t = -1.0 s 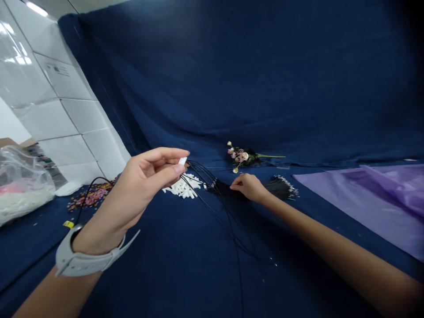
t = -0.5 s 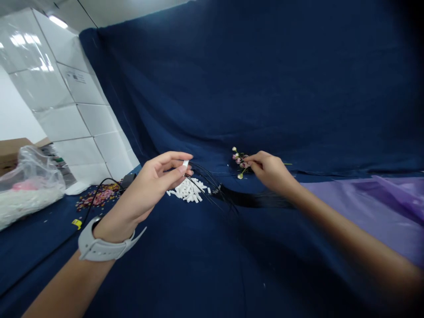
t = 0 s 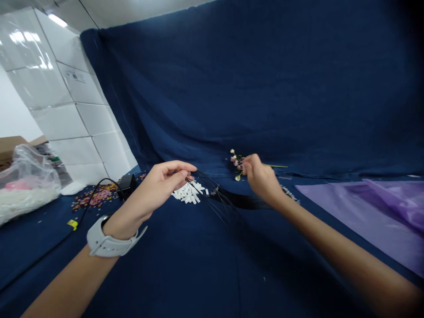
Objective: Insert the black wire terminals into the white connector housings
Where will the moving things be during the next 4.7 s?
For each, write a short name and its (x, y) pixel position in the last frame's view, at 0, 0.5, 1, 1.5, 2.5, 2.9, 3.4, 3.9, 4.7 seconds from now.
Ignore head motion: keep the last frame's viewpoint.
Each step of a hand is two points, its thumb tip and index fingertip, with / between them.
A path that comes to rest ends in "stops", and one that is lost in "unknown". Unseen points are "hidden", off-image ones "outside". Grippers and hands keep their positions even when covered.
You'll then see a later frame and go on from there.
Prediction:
white connector housing: (185, 176) (200, 180) (199, 181) (204, 185) (200, 185) (201, 186) (202, 187) (203, 183) (186, 171)
black wire with metal terminal: (255, 175) (251, 169) (260, 169) (261, 179) (249, 193) (247, 195) (241, 194) (235, 191) hidden
left hand: (194, 168)/(198, 169) (207, 179)/(208, 177) (205, 177)/(210, 184) (208, 184)/(216, 177) (214, 190)/(212, 173) (216, 191)/(213, 173) (217, 195)/(215, 177) (213, 192)/(212, 173) (196, 178)/(195, 164)
right hand: (238, 165)/(240, 164) (240, 165)/(241, 171) (237, 169)/(236, 168) (240, 177)/(239, 179) (225, 196)/(224, 199) (234, 201)/(234, 199) (229, 202)/(226, 197) (221, 189)/(222, 189) (230, 194)/(232, 193)

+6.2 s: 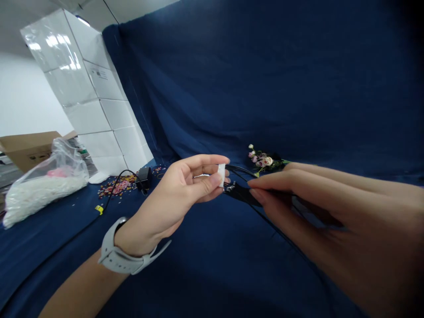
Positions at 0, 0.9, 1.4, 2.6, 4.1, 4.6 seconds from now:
white connector housing: (221, 174) (222, 179) (233, 180) (226, 172) (220, 172) (211, 166)
black wire with metal terminal: (282, 196) (283, 194) (294, 208) (276, 189) hidden hidden
black wire with metal terminal: hidden hidden hidden hidden (311, 139) (279, 179)
left hand: (232, 175)/(231, 161) (233, 178)/(233, 162) (241, 182)/(243, 164) (237, 174)/(232, 161) (228, 173)/(227, 158) (221, 162)/(220, 151)
right hand: (264, 194)/(255, 191) (256, 190)/(260, 199) (275, 206)/(268, 207) (257, 174)/(252, 178) (286, 138)/(279, 141) (258, 182)/(254, 173)

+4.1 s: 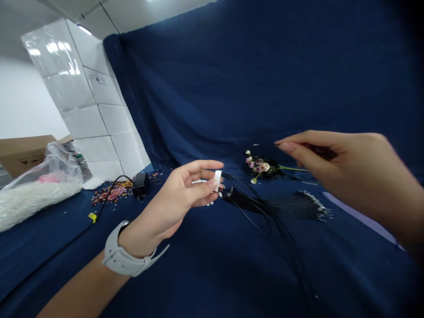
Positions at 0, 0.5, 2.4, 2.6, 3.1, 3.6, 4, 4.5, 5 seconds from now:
white connector housing: (217, 179) (208, 174) (226, 188) (226, 187) (227, 188) (229, 189) (229, 189) (229, 187) (205, 175)
black wire with metal terminal: (305, 148) (276, 189) hidden hidden hidden (287, 212) (285, 210) (267, 210) hidden
left hand: (225, 181)/(224, 166) (218, 170)/(217, 159) (235, 187)/(232, 173) (236, 187)/(233, 172) (238, 186)/(233, 173) (240, 186)/(235, 175) (239, 187)/(234, 176) (242, 191)/(235, 180) (213, 175)/(213, 166)
right hand: (282, 147)/(275, 149) (255, 191)/(251, 182) unknown

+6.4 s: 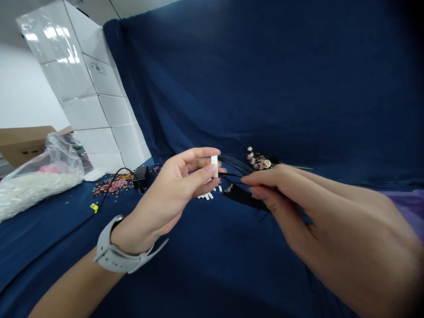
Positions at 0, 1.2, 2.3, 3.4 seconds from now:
white connector housing: (215, 166) (221, 173) (240, 187) (233, 181)
black wire with metal terminal: (272, 189) (281, 194) (275, 204) hidden
left hand: (224, 161)/(222, 153) (233, 168)/(230, 158) (261, 191)/(247, 176) (246, 176)/(246, 164)
right hand: (260, 188)/(247, 184) (257, 184)/(266, 198) (260, 194)/(259, 209) unknown

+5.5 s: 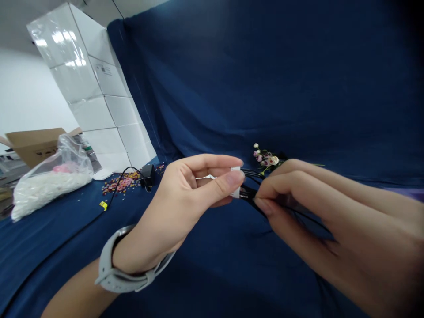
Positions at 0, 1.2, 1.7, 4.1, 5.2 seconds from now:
white connector housing: (236, 181) (247, 187) (239, 183) (240, 185) (247, 189)
black wire with metal terminal: hidden (287, 216) (266, 209) hidden hidden
left hand: (251, 172)/(247, 164) (261, 177)/(255, 172) (253, 172)/(247, 171) (252, 173)/(252, 165) (263, 179)/(255, 172)

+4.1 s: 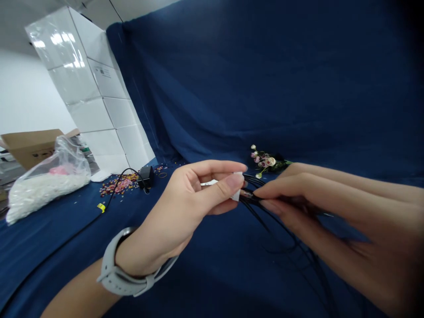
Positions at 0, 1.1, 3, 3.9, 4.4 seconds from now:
white connector housing: (237, 186) (243, 190) (248, 193) (238, 187) (238, 190)
black wire with metal terminal: hidden (297, 199) hidden (270, 214) (278, 216)
left hand: (248, 175)/(249, 167) (258, 181)/(252, 174) (260, 188)/(255, 174) (249, 181)/(246, 168) (256, 192)/(248, 169)

